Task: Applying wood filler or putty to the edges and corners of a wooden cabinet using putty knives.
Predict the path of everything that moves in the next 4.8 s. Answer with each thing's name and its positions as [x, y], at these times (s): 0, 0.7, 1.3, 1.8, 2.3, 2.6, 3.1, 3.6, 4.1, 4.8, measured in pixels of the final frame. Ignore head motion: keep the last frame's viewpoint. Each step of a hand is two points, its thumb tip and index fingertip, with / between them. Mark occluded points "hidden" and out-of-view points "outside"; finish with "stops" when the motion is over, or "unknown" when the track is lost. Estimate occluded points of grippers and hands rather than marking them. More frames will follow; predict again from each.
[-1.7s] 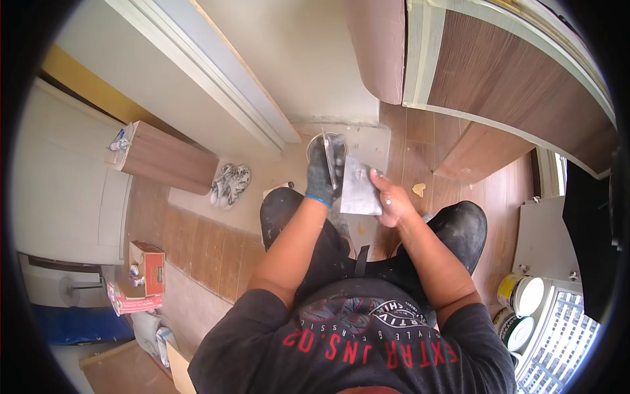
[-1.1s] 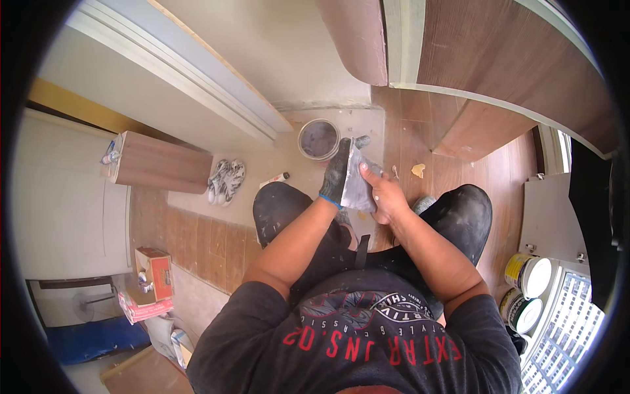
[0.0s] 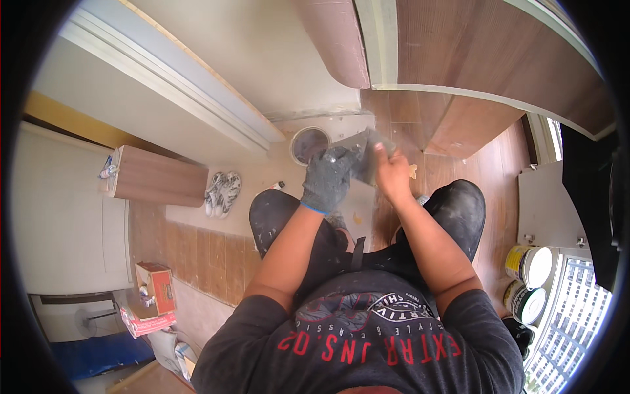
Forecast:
small steel putty scraper: [352, 150] [337, 157] [346, 160] [357, 160] [344, 149] [353, 153] [352, 156] [341, 147] [348, 148] [355, 152]
wide steel putty scraper: [375, 156] [350, 153] [357, 152] [366, 156] [354, 158] [365, 160] [362, 156] [365, 158] [362, 159] [368, 161]
left hand: [346, 164]/[359, 150] [350, 159]/[350, 142] [354, 166]/[355, 150] [357, 170]/[359, 147] [344, 153]/[349, 145] [355, 158]/[355, 139] [355, 162]/[356, 144] [337, 157]/[336, 142] [351, 153]/[352, 139] [356, 157]/[357, 140]
right hand: [378, 143]/[383, 150] [349, 173]/[348, 160] [356, 166]/[356, 156] [368, 154]/[370, 150] [358, 161]/[361, 153] [369, 154]/[370, 151] [365, 154]/[367, 149] [371, 152]/[371, 151] [368, 155]/[369, 155] [373, 151]/[372, 154]

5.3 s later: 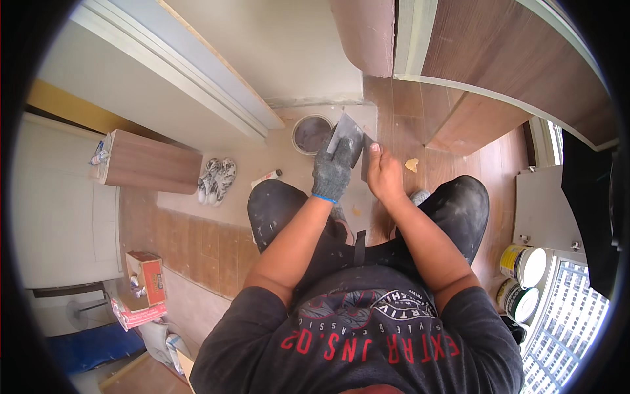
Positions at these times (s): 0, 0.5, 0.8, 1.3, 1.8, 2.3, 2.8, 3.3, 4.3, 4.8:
small steel putty scraper: [346, 138] [337, 131] [345, 131] [342, 139] [360, 142] [340, 141] [355, 159] [361, 147] [343, 134] [347, 145]
wide steel putty scraper: [368, 156] [366, 153] [367, 156] [388, 145] [398, 138] [358, 140] [362, 143] [382, 140] [366, 151] [394, 143]
left hand: [346, 138]/[342, 128] [343, 136]/[343, 123] [352, 143]/[351, 130] [344, 140]/[335, 122] [355, 157]/[355, 140] [347, 149]/[351, 140] [362, 163]/[363, 144] [358, 157]/[357, 135] [349, 149]/[347, 134] [346, 147]/[347, 128]
right hand: [375, 144]/[373, 149] [371, 146]/[371, 147] [376, 145]/[375, 147] [402, 129]/[395, 138] [408, 126]/[403, 130] [359, 163]/[355, 146] [367, 150]/[365, 138] [383, 139]/[382, 131] [370, 150]/[370, 144] [407, 130]/[400, 149]

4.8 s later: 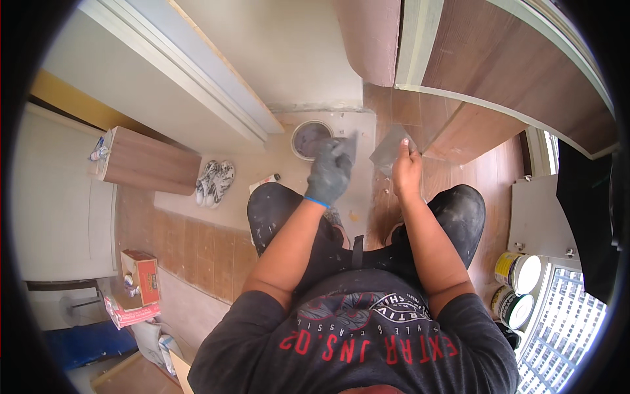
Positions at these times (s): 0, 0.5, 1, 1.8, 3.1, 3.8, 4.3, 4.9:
small steel putty scraper: [346, 151] [355, 147] [376, 146] [368, 146] [345, 140] [360, 157] [341, 147] [340, 157]
wide steel putty scraper: [393, 150] [375, 154] [383, 157] [379, 153] [386, 153] [373, 171] [405, 144] [387, 153]
left hand: [346, 153]/[347, 134] [357, 150]/[354, 133] [373, 166]/[377, 152] [368, 157]/[367, 142] [339, 139]/[341, 124] [356, 147]/[367, 151] [346, 149]/[344, 141] [335, 150]/[332, 147]
right hand: [405, 137]/[398, 156] [380, 146]/[384, 161] [389, 144]/[388, 162] [382, 146]/[385, 165] [394, 134]/[379, 150] [376, 152]/[367, 166] [419, 137]/[414, 137] [388, 146]/[391, 146]

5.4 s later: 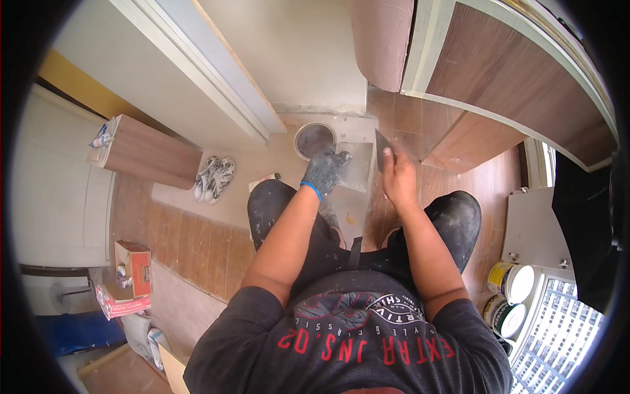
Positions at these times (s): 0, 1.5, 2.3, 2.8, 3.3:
small steel putty scraper: [354, 165] [358, 169] [363, 168] [364, 166] [373, 168]
left hand: [347, 160]/[348, 152] [354, 162]/[352, 154] [361, 162]/[356, 151] [366, 166]/[363, 159] [367, 163]/[367, 155]
right hand: [386, 150]/[387, 146] [397, 145]/[396, 149] [396, 147]/[396, 147] [397, 150]/[398, 153] [398, 145]/[397, 147]

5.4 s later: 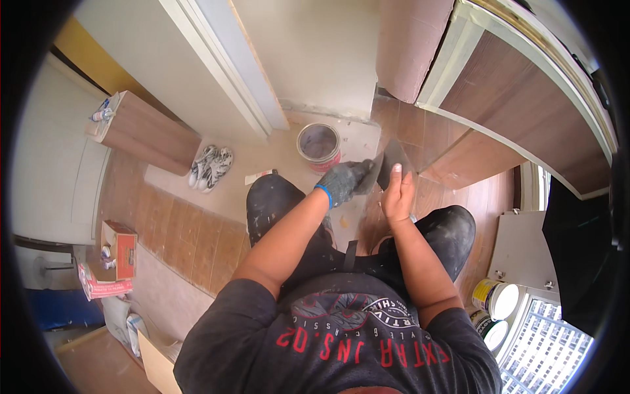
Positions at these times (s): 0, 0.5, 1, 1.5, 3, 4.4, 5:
small steel putty scraper: [371, 174] [381, 167] [359, 137] [358, 167] hidden [266, 123] hidden
wide steel putty scraper: [394, 163] [405, 163] [397, 164] [384, 183] [373, 165] [397, 169] [328, 182]
left hand: [364, 181]/[371, 172] [375, 172]/[381, 155] [354, 148]/[353, 136] [356, 161]/[366, 151] unknown
right hand: [397, 164]/[393, 163] [403, 154]/[395, 168] [398, 157]/[389, 171] [396, 167]/[383, 164] [389, 156]/[388, 149] [414, 161]/[407, 157] [333, 178]/[337, 176]

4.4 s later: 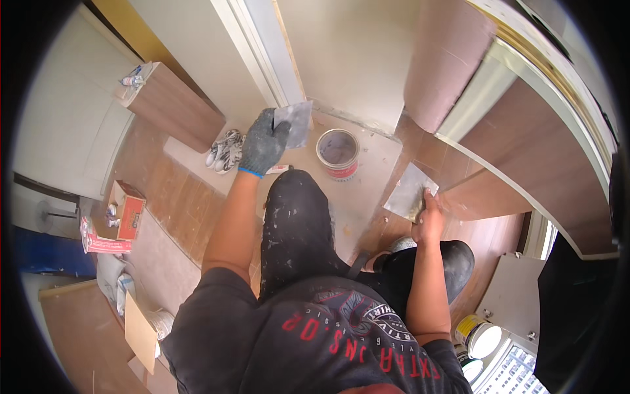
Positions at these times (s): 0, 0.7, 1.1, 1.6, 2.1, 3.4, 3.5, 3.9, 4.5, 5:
small steel putty scraper: [293, 124] hidden hidden hidden [344, 148] [371, 166] [372, 165] [370, 158] [344, 146] [351, 157]
wide steel putty scraper: [411, 193] [342, 190] [341, 195] [346, 198] [342, 191] [401, 157] [404, 158] [404, 158] [392, 161] [390, 173]
left hand: [291, 115]/[285, 110] [344, 143]/[344, 142] [351, 152]/[349, 151] [354, 157]/[352, 157] [344, 143]/[341, 142] [347, 184]/[371, 174] [349, 186]/[372, 175] [348, 183]/[370, 167] [331, 159]/[335, 152] [336, 150]/[341, 142]
right hand: [428, 189]/[422, 183] [348, 188]/[352, 186] [347, 194]/[351, 194] [351, 197]/[355, 197] [348, 186]/[351, 186] [412, 154]/[406, 143] [414, 156]/[409, 144] [418, 158]/[412, 145] [414, 153]/[399, 141] [401, 159]/[381, 163]

